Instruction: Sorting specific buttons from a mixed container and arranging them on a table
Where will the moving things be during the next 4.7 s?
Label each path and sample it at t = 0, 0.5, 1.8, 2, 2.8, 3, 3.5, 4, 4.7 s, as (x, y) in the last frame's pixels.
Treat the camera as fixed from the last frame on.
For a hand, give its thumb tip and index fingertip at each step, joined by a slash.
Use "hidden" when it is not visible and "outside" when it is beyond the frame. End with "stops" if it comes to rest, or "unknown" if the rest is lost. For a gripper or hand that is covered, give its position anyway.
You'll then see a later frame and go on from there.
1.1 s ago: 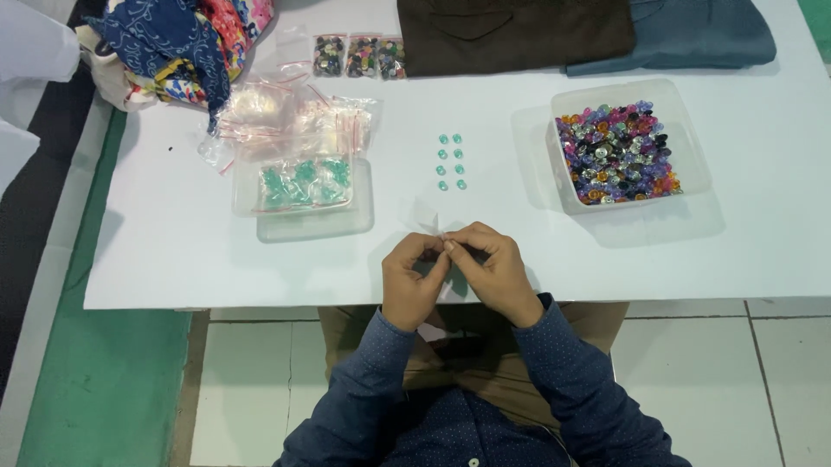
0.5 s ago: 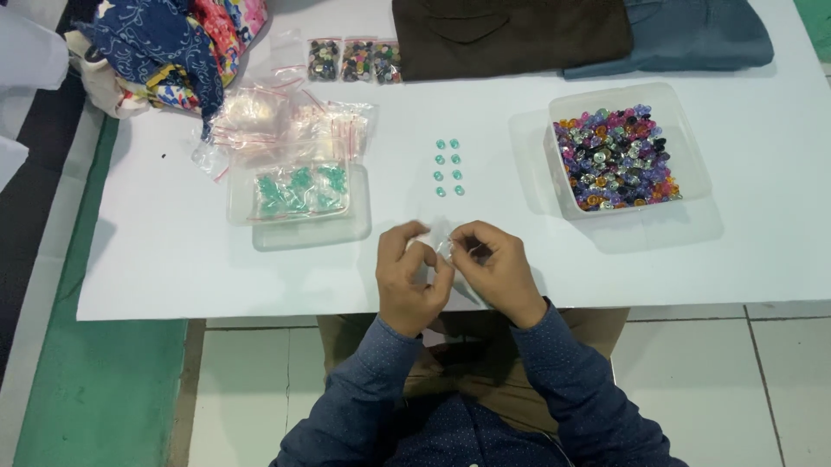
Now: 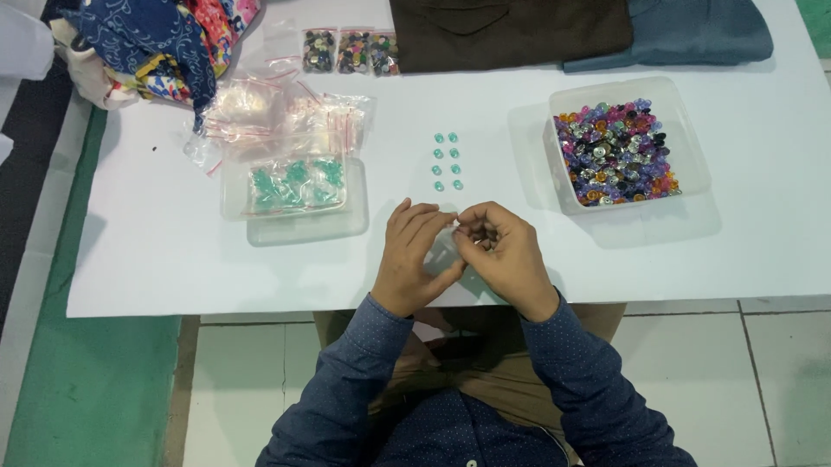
small clear zip bag: (451, 233) (434, 232) (438, 203) (436, 204) (422, 202) (429, 199) (424, 195) (428, 190) (423, 160)
left hand: (465, 255)/(455, 213) (454, 240)/(436, 208) (463, 208)/(440, 175) (459, 208)/(436, 176) (445, 202)/(415, 175) (453, 201)/(423, 171) (449, 198)/(417, 169) (452, 193)/(423, 165) (445, 160)/(414, 134)
right hand: (457, 236)/(458, 221) (462, 214)/(455, 202) (449, 187)/(449, 174) (451, 196)/(443, 181) (455, 168)/(446, 165) (445, 172)/(441, 157) (459, 159)/(449, 145) (451, 154)/(445, 152) (462, 136)/(455, 122)

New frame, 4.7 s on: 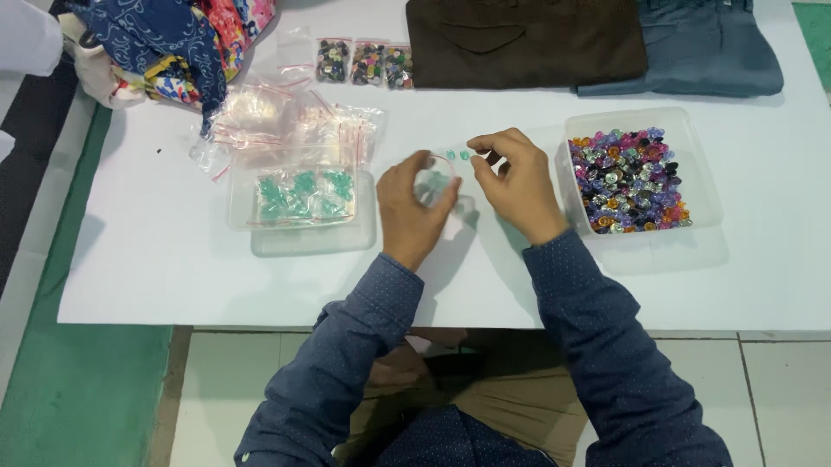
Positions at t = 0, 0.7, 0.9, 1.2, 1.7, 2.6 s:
small clear zip bag: (435, 180) (440, 176) (441, 175) (441, 172) (454, 174) (463, 198)
teal button: (465, 154) (468, 131) (449, 146) hidden hidden hidden
left hand: (457, 182)/(427, 153) (459, 182)/(434, 151) (462, 182)/(438, 149) (460, 181)/(437, 148) (461, 183)/(458, 149) (451, 186)/(447, 191)
right hand: (476, 158)/(469, 144) (467, 138)/(466, 128) (448, 154)/(446, 142) (453, 164)/(446, 146) (456, 185)/(444, 173) (464, 179)/(456, 168)

